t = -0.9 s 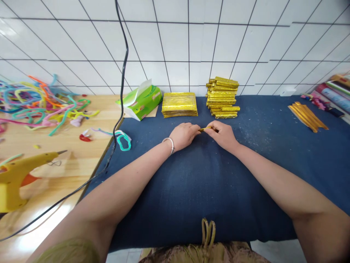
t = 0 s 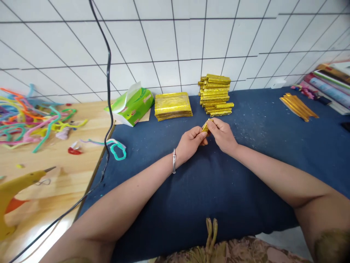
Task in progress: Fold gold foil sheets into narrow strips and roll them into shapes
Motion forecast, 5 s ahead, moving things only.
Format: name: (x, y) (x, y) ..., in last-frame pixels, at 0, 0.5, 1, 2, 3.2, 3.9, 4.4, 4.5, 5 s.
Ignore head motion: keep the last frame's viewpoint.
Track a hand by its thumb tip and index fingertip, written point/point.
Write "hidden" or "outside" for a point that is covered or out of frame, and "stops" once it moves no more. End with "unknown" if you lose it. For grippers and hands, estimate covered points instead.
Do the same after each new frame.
folded gold foil strip: (206, 126) (207, 131) (204, 132) (195, 126) (195, 131) (194, 130) stops
left hand: (208, 134)/(206, 140) (209, 136)/(206, 142) (201, 135)/(198, 140) (182, 127)/(180, 128) (190, 133)/(188, 134) (189, 131)/(188, 129) (190, 132)/(188, 131) stops
right hand: (208, 122)/(208, 131) (208, 121)/(210, 132) (207, 126)/(211, 133) (207, 127)/(207, 127) (202, 134)/(202, 133) (203, 133)/(201, 131) stops

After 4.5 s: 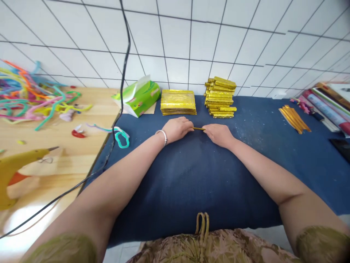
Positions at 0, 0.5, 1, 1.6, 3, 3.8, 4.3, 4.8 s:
left hand: (193, 129)/(191, 129) (194, 128)/(191, 128) (194, 129)/(192, 128) (196, 130)/(195, 128) (190, 129)/(195, 128) (189, 125)/(187, 126) (190, 127)/(182, 128) (187, 125)/(183, 125)
right hand: (205, 132)/(202, 129) (206, 130)/(202, 128) (207, 131)/(203, 128) (206, 133)/(203, 129) (207, 133)/(207, 130) (209, 128)/(210, 127) (208, 132)/(212, 132) (209, 130)/(212, 131)

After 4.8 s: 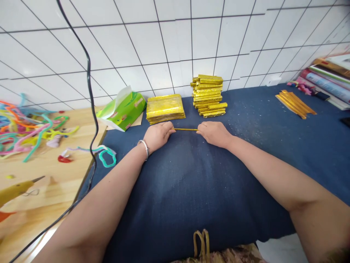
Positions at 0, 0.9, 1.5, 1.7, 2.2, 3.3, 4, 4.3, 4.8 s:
folded gold foil strip: (185, 129) (190, 134) (190, 137) (190, 138) (189, 137) (187, 131) (186, 128) (187, 131) (188, 132)
left hand: (174, 130)/(171, 131) (185, 136)/(183, 136) (188, 139)/(185, 140) (190, 141)/(186, 140) (188, 139)/(182, 140) (172, 133)/(182, 130) (172, 131)/(178, 127) (181, 132)/(183, 129) (182, 133)/(181, 133)
right hand: (198, 132)/(202, 132) (192, 137)/(194, 131) (194, 138)/(195, 140) (194, 139)/(196, 141) (194, 138)/(195, 139) (197, 134)/(194, 132) (196, 131)/(196, 129) (196, 134)/(195, 131) (196, 134)/(195, 132)

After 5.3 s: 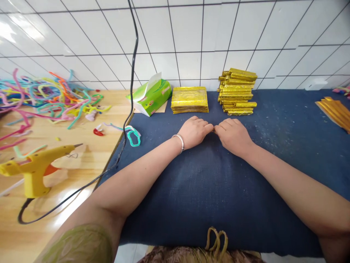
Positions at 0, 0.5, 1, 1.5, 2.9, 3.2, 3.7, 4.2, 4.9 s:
folded gold foil strip: (214, 130) (213, 126) (213, 125) (213, 121) (224, 121) (221, 120) (215, 125) (216, 124) (218, 125)
left hand: (208, 130)/(207, 131) (201, 127)/(207, 127) (199, 125)/(206, 123) (199, 124)/(205, 120) (217, 134)/(217, 129) (217, 133)/(213, 137) (217, 128)/(212, 120) (217, 128)/(214, 115) (220, 130)/(216, 114)
right hand: (218, 131)/(219, 132) (220, 130)/(220, 131) (223, 130)/(217, 125) (223, 125)/(222, 116) (223, 126)/(217, 129) (225, 124)/(222, 133) (219, 129)/(218, 134) (224, 127)/(227, 120) (225, 129)/(221, 117)

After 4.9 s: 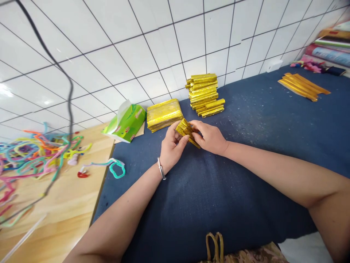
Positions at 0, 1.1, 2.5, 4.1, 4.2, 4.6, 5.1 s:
left hand: (189, 138)/(182, 123) (183, 134)/(181, 125) (182, 134)/(181, 130) (183, 134)/(180, 133) stops
right hand: (195, 134)/(189, 124) (194, 132)/(190, 128) (194, 134)/(193, 134) stops

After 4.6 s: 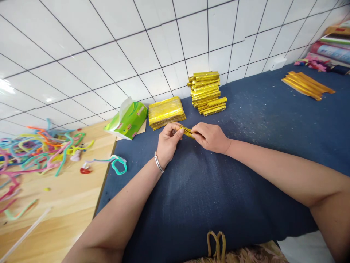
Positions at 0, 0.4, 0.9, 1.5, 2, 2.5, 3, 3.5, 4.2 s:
folded gold foil strip: (188, 132) (188, 133) (188, 132) (187, 131) (187, 133) (182, 122) stops
left hand: (184, 131)/(181, 131) (186, 133)/(183, 132) (184, 131)/(182, 132) (182, 130)/(180, 130) (182, 129)/(183, 124) (169, 124)/(169, 120) (173, 125)/(173, 121) (179, 128)/(178, 123) (179, 127)/(178, 124)
right hand: (194, 135)/(193, 134) (195, 132)/(193, 133) (196, 132)/(193, 133) (195, 133)/(192, 133) (195, 133)/(191, 132) (197, 124)/(201, 121) (198, 122)/(201, 123) (197, 124)/(200, 124) (197, 122)/(200, 121)

